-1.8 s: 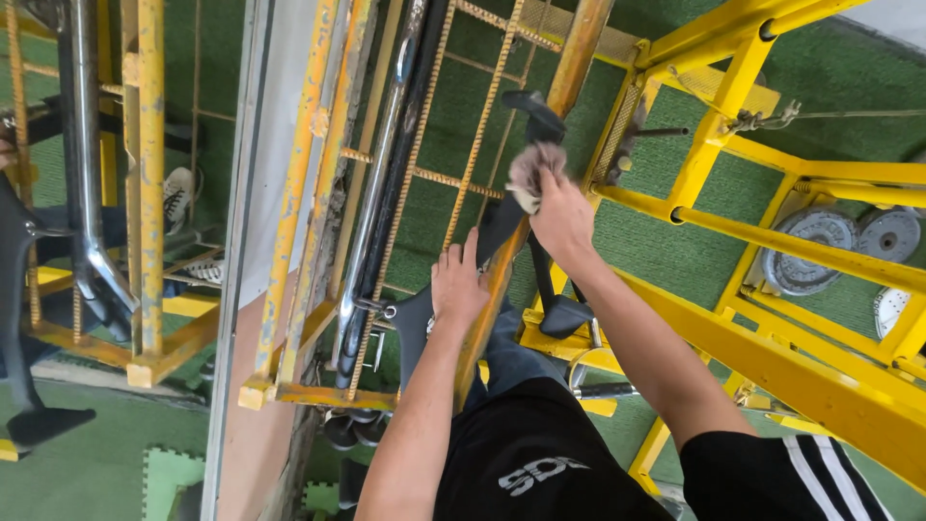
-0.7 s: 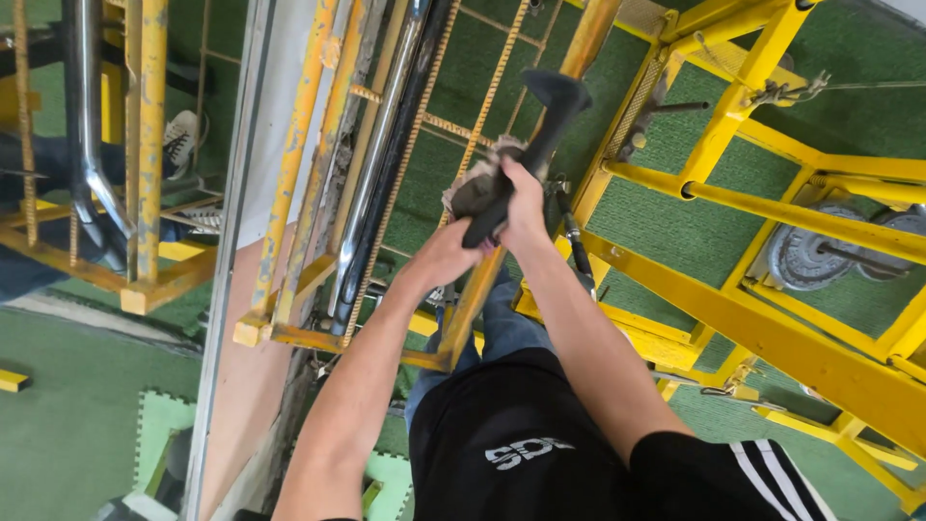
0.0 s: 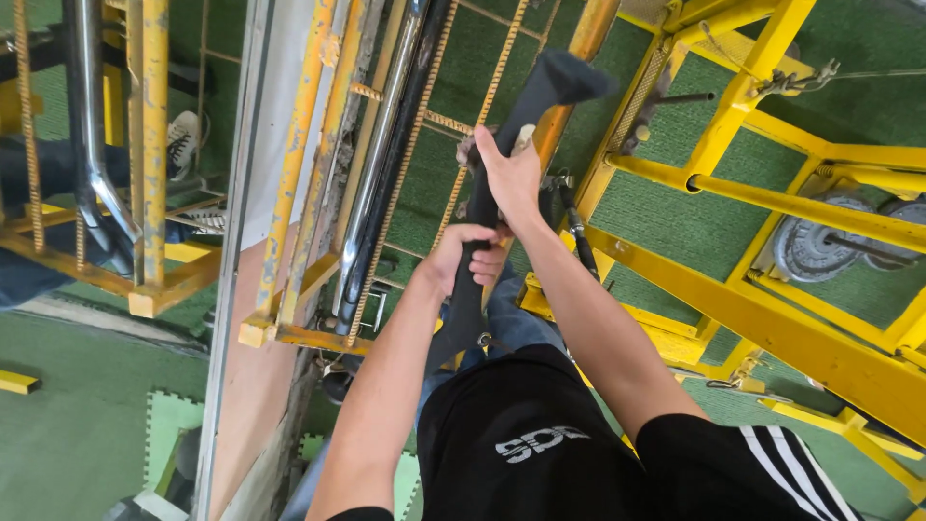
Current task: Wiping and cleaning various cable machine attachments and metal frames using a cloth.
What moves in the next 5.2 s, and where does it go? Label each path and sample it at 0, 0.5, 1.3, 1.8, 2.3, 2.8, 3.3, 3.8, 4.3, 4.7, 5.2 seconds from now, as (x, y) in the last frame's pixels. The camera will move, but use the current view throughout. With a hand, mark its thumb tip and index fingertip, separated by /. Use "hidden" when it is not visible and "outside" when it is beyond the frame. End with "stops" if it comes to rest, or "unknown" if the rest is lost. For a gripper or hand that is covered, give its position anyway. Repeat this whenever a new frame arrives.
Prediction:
pink patterned cloth: (495, 156) (496, 144) (492, 151) (506, 188) (484, 242) (480, 223) (480, 214) (483, 167) (482, 105) (506, 94) (509, 100)
long black pulldown bar: (464, 311) (464, 303) (471, 294) (461, 302) (465, 298) (473, 288) (470, 289) (463, 287) stops
left hand: (491, 233)/(498, 239) (480, 211)/(495, 232) (488, 219)/(492, 230) (473, 236)/(466, 237) (431, 264)/(453, 267) (441, 267)/(455, 269) (432, 256)/(453, 256) (444, 214)/(449, 210) (462, 179)/(448, 169) (490, 199)/(441, 167) (497, 196)/(439, 164)
right hand: (481, 130)/(488, 137) (468, 132)/(492, 137) (466, 148)/(508, 152) (478, 169)/(513, 161) (473, 275)/(459, 243) (472, 252)/(457, 226) (473, 251)/(449, 220) (479, 207)/(475, 171) (502, 168)/(473, 142) (512, 132)/(513, 88) (513, 135)/(503, 89)

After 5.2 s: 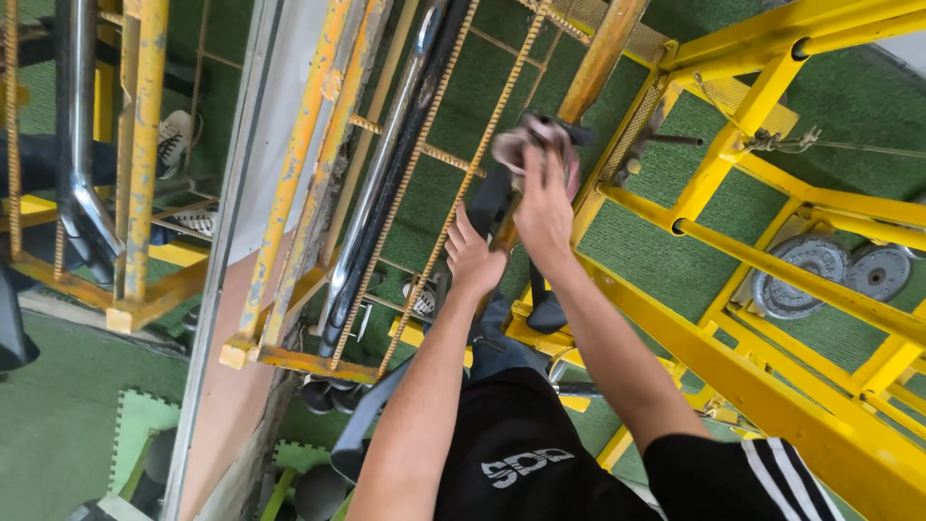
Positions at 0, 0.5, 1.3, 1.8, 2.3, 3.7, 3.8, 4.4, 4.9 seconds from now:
pink patterned cloth: (532, 151) (532, 157) (502, 273) (495, 277) (499, 260) (498, 46) (499, 47) (489, 47) (509, 69)
long black pulldown bar: (472, 327) (475, 333) (479, 321) (487, 315) (498, 293) (480, 99) (480, 95) (471, 84) (494, 105)
left hand: (509, 241)/(452, 203) (510, 243)/(457, 203) (451, 328)/(446, 311) (452, 361)/(441, 351) (443, 356)/(427, 345) (440, 201)/(423, 190) (436, 195)/(422, 181) (435, 194)/(421, 170) (454, 199)/(446, 171)
right hand: (533, 186)/(527, 139) (539, 191)/(520, 155) (493, 286)/(522, 247) (481, 273)/(519, 243) (483, 261)/(524, 223) (479, 64)/(513, 2) (478, 57)/outside (476, 55)/outside (502, 38)/(513, 29)

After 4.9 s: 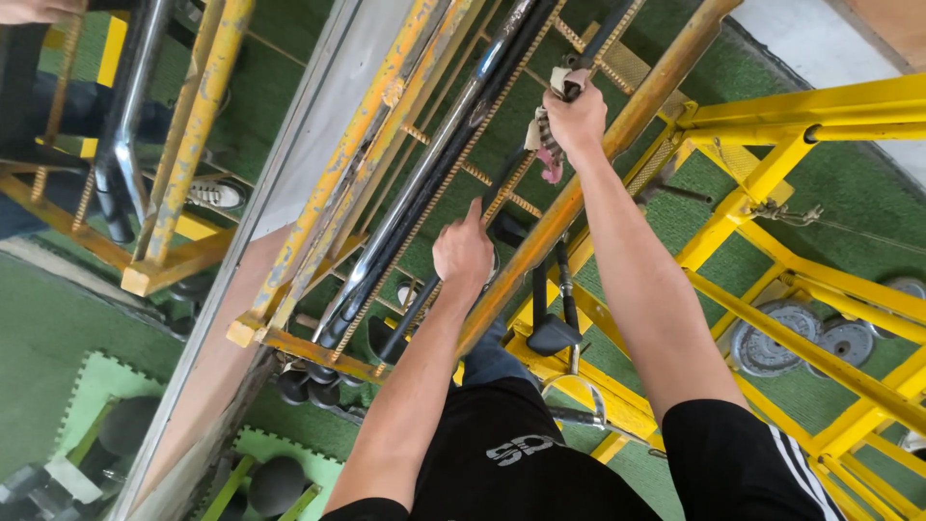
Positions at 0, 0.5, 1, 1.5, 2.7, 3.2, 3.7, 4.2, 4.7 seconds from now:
pink patterned cloth: (550, 119) (552, 113) (553, 110) (556, 119) (523, 206) (517, 209) (514, 214) (562, 142) (554, 142)
long black pulldown bar: (532, 148) (519, 144) (509, 136) (508, 144) (510, 157) (502, 161) stops
left hand: (480, 224)/(476, 197) (483, 222)/(478, 194) (482, 239)/(477, 198) (489, 243)/(486, 204) (512, 285)/(475, 255) (503, 301)/(472, 271) (496, 307)/(466, 277) (498, 308)/(469, 280) (498, 250)/(481, 243)
right hand: (551, 91)/(560, 85) (553, 94)/(554, 91) (552, 90)/(557, 84) (553, 98)/(560, 93) (504, 188)/(526, 164) (504, 190)/(521, 167) (502, 190)/(514, 169) (572, 108)/(583, 104) (559, 104)/(571, 105)

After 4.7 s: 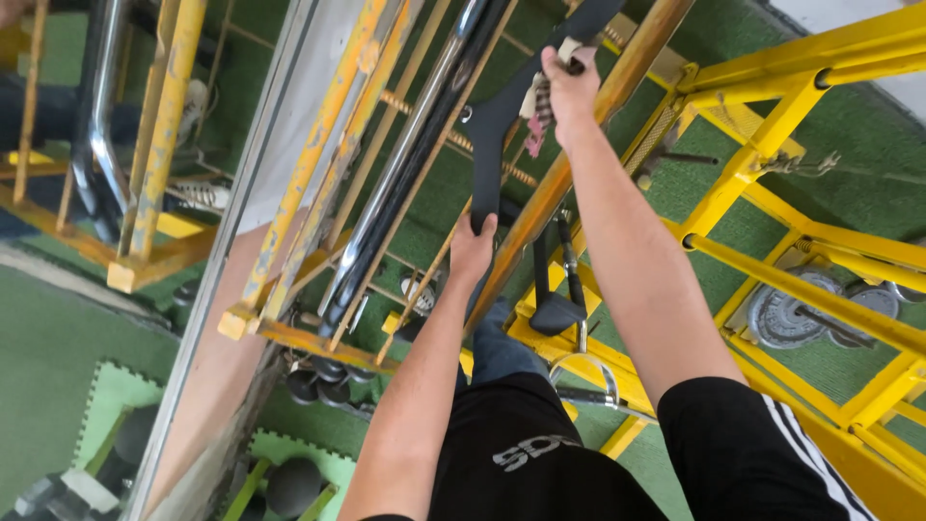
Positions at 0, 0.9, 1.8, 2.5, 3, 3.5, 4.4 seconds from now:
pink patterned cloth: (544, 95) (582, 130) (574, 131) (585, 244) (560, 290) (561, 286) (570, 308)
long black pulldown bar: (491, 122) (528, 131) (519, 144) (531, 159) stops
shorter black V-shaped pulldown bar: (543, 263) (543, 263) (543, 263) (543, 263) (543, 263) (538, 240) (554, 255)
left hand: (493, 217)/(476, 212) (506, 234)/(481, 226) (502, 236)/(486, 246) (530, 258)/(532, 230) (531, 305)/(539, 289) (519, 268)/(526, 276) (526, 329)/(532, 314)
right hand: (546, 52)/(559, 53) (590, 90)/(601, 90) (574, 91)/(598, 90) (587, 219)/(598, 215) (545, 300)/(558, 267) (547, 295)/(559, 271) (566, 286)/(568, 278)

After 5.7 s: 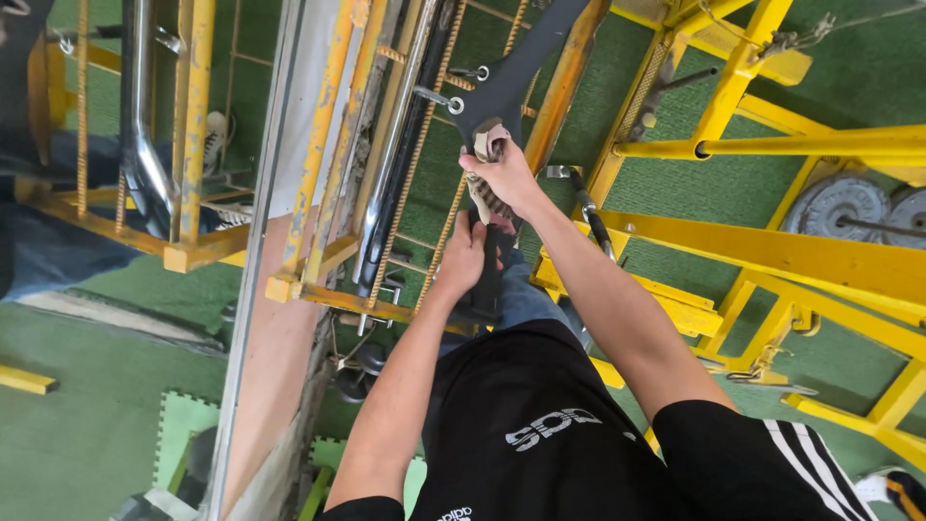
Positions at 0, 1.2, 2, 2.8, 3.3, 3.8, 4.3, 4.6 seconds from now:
pink patterned cloth: (489, 177) (487, 192) (487, 218) (486, 252) (498, 265) (525, 243) (507, 224) (517, 150)
shorter black V-shaped pulldown bar: (482, 113) (483, 86) (478, 94) (496, 158) (506, 168) (513, 154) (508, 92) (508, 90)
left hand: (481, 222)/(482, 224) (456, 238)/(450, 230) (457, 231)/(446, 214) (443, 250)/(447, 233) (447, 251)/(451, 229) (464, 243)/(455, 219) (498, 248)/(482, 213) (496, 245)/(471, 214)
right hand: (462, 160)/(473, 142) (487, 232)/(462, 192) (501, 249)/(474, 218) (488, 274)/(482, 260) (515, 282)/(509, 264) (527, 257)/(526, 245) (508, 210)/(506, 201) (520, 121)/(519, 119)

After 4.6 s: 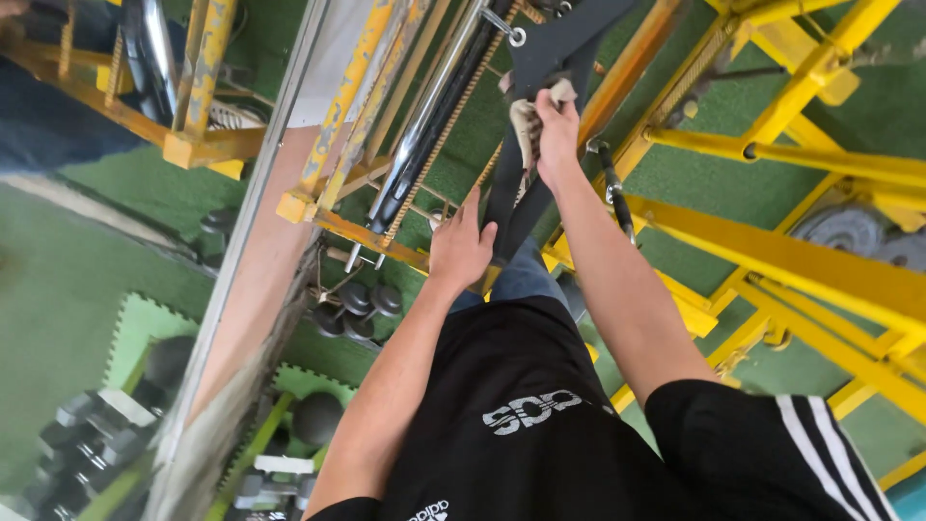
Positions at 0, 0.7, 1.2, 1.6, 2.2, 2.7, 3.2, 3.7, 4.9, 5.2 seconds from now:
pink patterned cloth: (532, 123) (523, 107) (516, 131) (541, 195) (565, 160) (518, 132) (561, 137) (548, 159) (525, 173) (502, 185)
shorter black V-shaped pulldown bar: (538, 55) (523, 51) (527, 51) (511, 65) (515, 69) (464, 163) (461, 191) (455, 199) (488, 240) (482, 242)
left hand: (493, 227)/(472, 188) (492, 186)/(471, 164) (495, 168)/(474, 145) (522, 144)/(480, 94) (510, 141)/(474, 103) (457, 226)/(441, 197) (449, 245)/(430, 211) (440, 258)/(425, 224) (500, 224)/(487, 212) (484, 221)/(474, 205)
right hand: (543, 92)/(542, 88) (530, 75)/(532, 68) (509, 106)/(511, 104) (527, 193)/(530, 188) (558, 160)/(562, 154) (468, 179)/(472, 130) (509, 148)/(528, 129) (561, 196)/(547, 141) (543, 182)/(520, 163) (510, 232)/(478, 187)

